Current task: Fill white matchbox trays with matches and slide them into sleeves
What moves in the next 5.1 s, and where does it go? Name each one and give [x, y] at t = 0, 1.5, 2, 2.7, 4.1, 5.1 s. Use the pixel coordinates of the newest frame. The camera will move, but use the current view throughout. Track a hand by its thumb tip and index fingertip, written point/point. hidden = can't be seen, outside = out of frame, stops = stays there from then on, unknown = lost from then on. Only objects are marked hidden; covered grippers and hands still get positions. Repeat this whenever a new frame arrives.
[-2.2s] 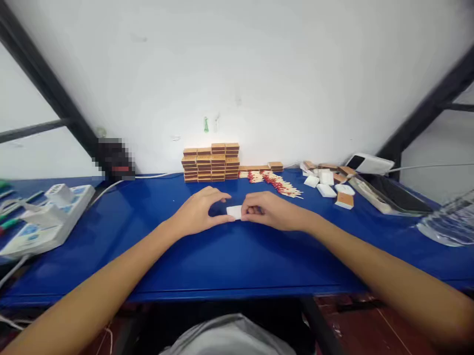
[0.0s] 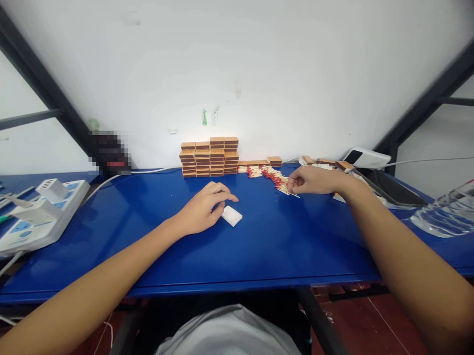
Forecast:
few red-tipped matches: hidden [275, 192] [270, 195] [271, 198] [261, 200] hidden
left hand: [225, 203]/[239, 203] [232, 222]/[231, 213] stops
right hand: [290, 193]/[296, 192] [278, 196]/[280, 196] [270, 199]/[276, 199] [270, 200]/[278, 199] [262, 203]/[268, 205] [290, 194]/[303, 193]

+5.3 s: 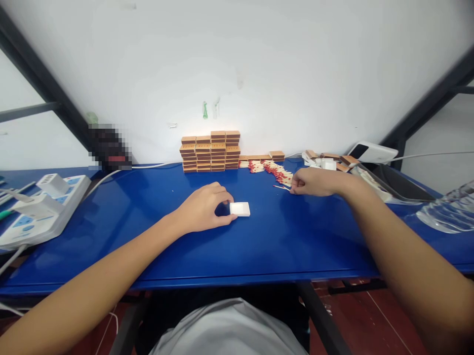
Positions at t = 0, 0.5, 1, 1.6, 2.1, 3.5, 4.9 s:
few red-tipped matches: [284, 188] [278, 188] [265, 187] hidden hidden hidden hidden
few red-tipped matches: hidden hidden hidden hidden [287, 184] [244, 203] hidden
right hand: [292, 196]/[302, 194] [283, 192]/[288, 191] [270, 189]/[273, 192] [257, 191]/[262, 196] [286, 186]/[291, 188] [250, 204]/[253, 207] [272, 192]/[275, 187]

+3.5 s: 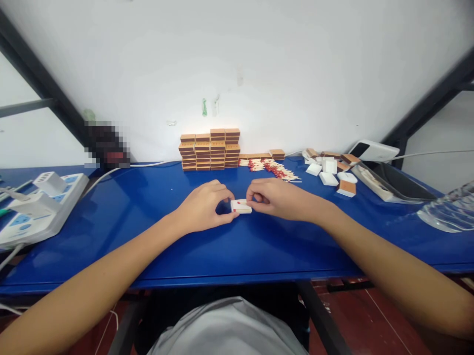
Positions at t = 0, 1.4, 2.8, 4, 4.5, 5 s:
few red-tipped matches: hidden [274, 185] [264, 196] [259, 195] stops
right hand: [250, 203]/[253, 206] [272, 191]/[275, 186] [260, 187]/[262, 188] [260, 200]/[266, 200] stops

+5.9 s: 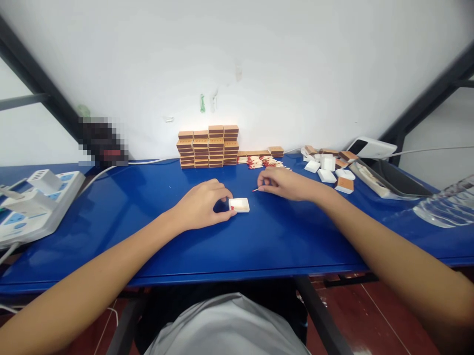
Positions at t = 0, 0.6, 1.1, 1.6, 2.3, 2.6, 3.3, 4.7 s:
few red-tipped matches: hidden [282, 187] [280, 187] [278, 187] [272, 187] [247, 196] [241, 204] hidden
right hand: [258, 190]/[261, 189] [286, 188]/[293, 190] [280, 188]/[289, 187] [276, 190]/[287, 189] [273, 190]/[279, 190] [250, 199]/[254, 199] [244, 205]/[247, 207] [266, 189]/[275, 189]

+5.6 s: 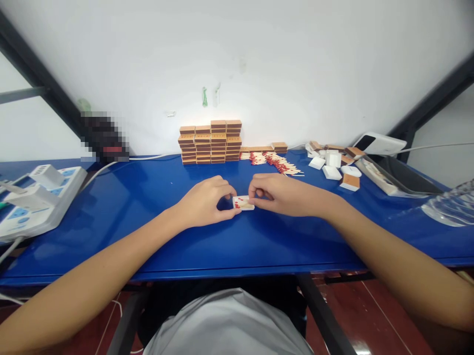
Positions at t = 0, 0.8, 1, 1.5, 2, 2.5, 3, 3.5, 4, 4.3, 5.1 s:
few red-tipped matches: hidden hidden [289, 179] [281, 180] [280, 180] [277, 181] [243, 202] hidden hidden hidden hidden
few red-tipped matches: hidden hidden hidden hidden hidden hidden hidden [284, 180] [282, 178] [281, 177] [243, 201]
right hand: [250, 202]/[254, 203] [256, 188]/[265, 191] [281, 177]/[296, 178] [282, 187]/[295, 186] [281, 186]/[290, 186] [280, 185]/[286, 186] [245, 203]/[248, 204] [243, 208]/[245, 210] [274, 178]/[284, 178] [280, 180]/[283, 176] [247, 196]/[250, 198]

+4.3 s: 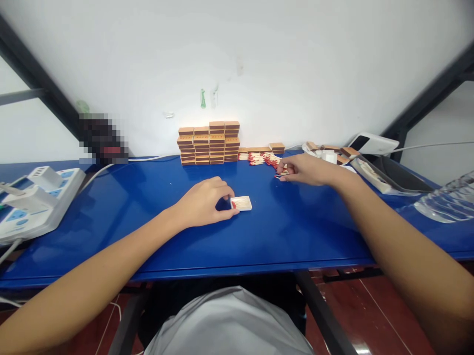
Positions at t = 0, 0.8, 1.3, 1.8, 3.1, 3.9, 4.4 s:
few red-tipped matches: [279, 177] [242, 200] [241, 202] hidden hidden hidden hidden
right hand: [278, 179]/[281, 176] [245, 196]/[249, 198] [244, 199]/[246, 202] unknown

